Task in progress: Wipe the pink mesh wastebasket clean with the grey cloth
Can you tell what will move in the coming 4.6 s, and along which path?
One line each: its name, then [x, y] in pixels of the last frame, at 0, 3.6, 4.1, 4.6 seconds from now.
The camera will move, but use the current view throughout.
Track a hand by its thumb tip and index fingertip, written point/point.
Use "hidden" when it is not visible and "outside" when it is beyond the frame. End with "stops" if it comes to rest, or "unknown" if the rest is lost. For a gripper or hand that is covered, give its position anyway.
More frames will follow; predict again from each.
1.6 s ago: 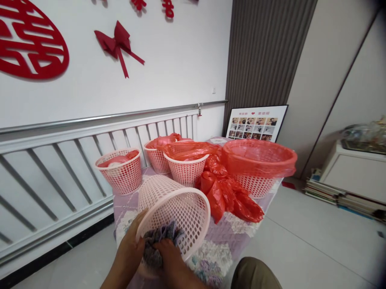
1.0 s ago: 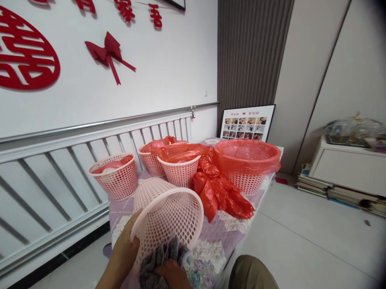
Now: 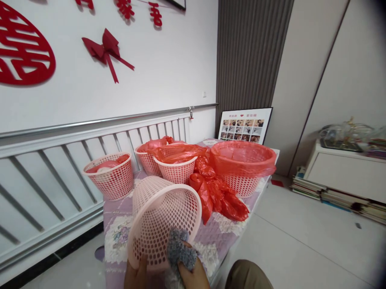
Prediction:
pink mesh wastebasket: [163, 222] [169, 228] [170, 223] [171, 224]
grey cloth: [180, 250] [178, 268] [172, 246] [167, 228]
left hand: [142, 253]/[139, 236] [139, 245]/[154, 216] [142, 243]/[159, 213] [144, 239]/[161, 213]
right hand: [178, 260]/[176, 243] outside/[169, 288] unknown

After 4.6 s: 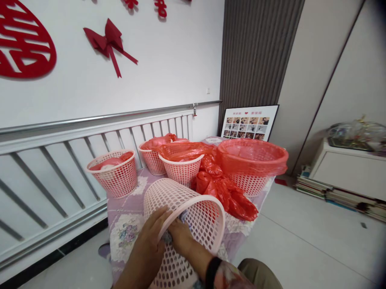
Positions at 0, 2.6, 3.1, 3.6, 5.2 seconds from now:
grey cloth: [174, 228] [183, 234] [181, 233] [179, 233] hidden
left hand: [153, 240]/[170, 213] [166, 218]/[182, 202] [173, 211]/[184, 203] [169, 216]/[184, 201] [173, 214]/[186, 202]
right hand: [169, 234]/[164, 231] [186, 257]/[176, 237] unknown

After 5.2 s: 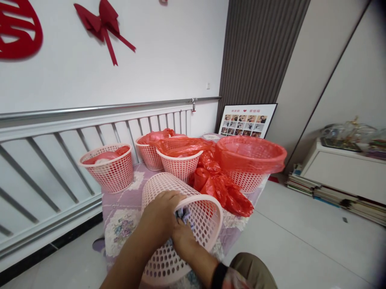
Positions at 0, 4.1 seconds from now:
pink mesh wastebasket: [180, 222] [159, 216]
left hand: [172, 211]/[186, 198] [127, 238]/[145, 210]

